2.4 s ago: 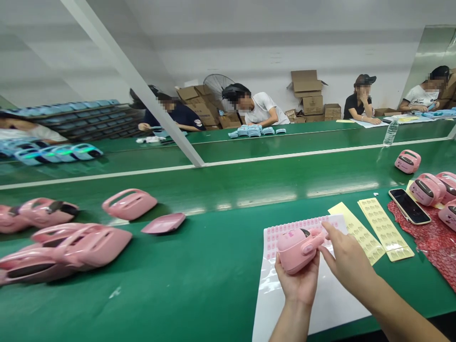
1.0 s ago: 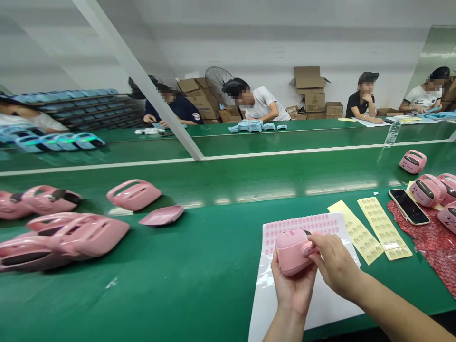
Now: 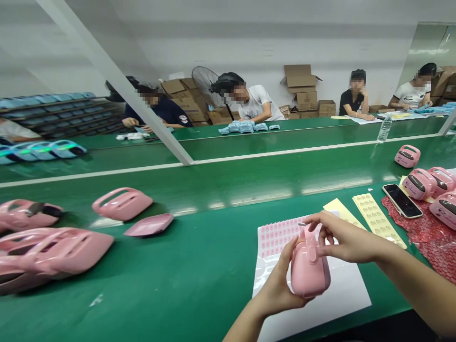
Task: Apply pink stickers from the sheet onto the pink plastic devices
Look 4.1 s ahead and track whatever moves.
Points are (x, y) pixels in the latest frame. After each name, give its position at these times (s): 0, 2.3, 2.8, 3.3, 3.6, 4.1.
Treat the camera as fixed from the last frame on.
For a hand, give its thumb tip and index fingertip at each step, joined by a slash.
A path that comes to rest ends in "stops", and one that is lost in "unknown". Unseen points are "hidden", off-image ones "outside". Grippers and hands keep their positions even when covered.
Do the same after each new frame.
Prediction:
pink plastic device with handle: (309, 266) (325, 169) (331, 168) stops
right hand: (318, 257)/(301, 227) (333, 170)/(341, 160) (348, 204)/(348, 207) (348, 216)/(349, 220) (347, 217)/(349, 221) (351, 213)/(351, 218)

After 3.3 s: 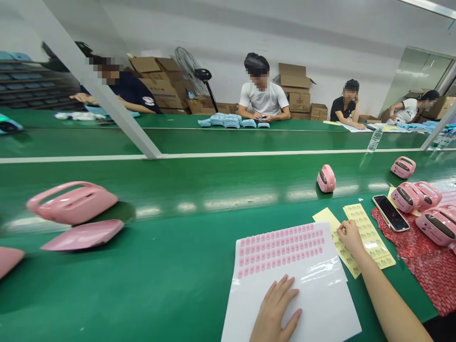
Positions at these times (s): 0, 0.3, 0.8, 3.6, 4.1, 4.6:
pink plastic device with handle: (74, 203) (74, 203) (74, 203) (189, 204) (261, 263) (284, 300)
left hand: (294, 310)/(300, 293) (294, 309)/(299, 293) (295, 309)/(299, 295) (172, 211)/(178, 221) (274, 301)/(270, 287) (255, 292)/(280, 273)
right hand: (339, 228)/(339, 233) (338, 230)/(340, 234) (343, 226)/(342, 231) (265, 267)/(269, 248) (267, 266)/(284, 237) (300, 248)/(304, 227)

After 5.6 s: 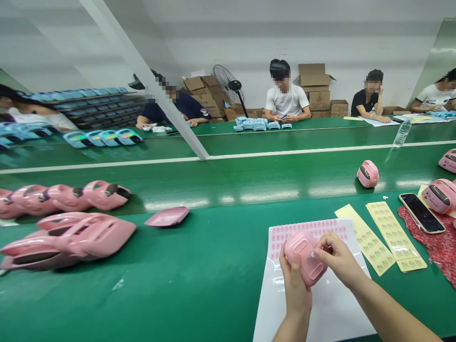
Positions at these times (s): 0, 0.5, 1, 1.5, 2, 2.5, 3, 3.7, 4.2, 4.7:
left hand: (293, 251)/(288, 241) (294, 252)/(287, 243) (309, 253)/(286, 242) (287, 259)/(294, 250) (278, 257)/(293, 237) (285, 253)/(299, 240) (287, 253)/(300, 238) (288, 253)/(304, 239) (291, 250)/(301, 234) (290, 258)/(290, 237)
right hand: (313, 252)/(317, 256) (312, 251)/(316, 257) (311, 253)/(317, 259) (331, 225)/(326, 215) (325, 236)/(329, 228) (312, 250)/(319, 242) (315, 249)/(323, 250) (312, 252)/(313, 249) (316, 247)/(322, 225) (335, 229)/(336, 213)

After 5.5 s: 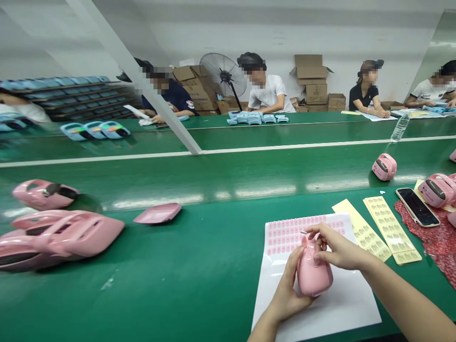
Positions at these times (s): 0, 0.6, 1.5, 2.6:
pink plastic device with handle: (313, 268) (314, 269) (314, 272) (327, 251)
left hand: (314, 293)/(301, 251) (311, 299)/(303, 254) (313, 294)/(305, 254) (330, 278)/(307, 225)
right hand: (317, 258)/(303, 234) (319, 257)/(304, 237) (311, 258)/(312, 230) (326, 220)/(325, 209)

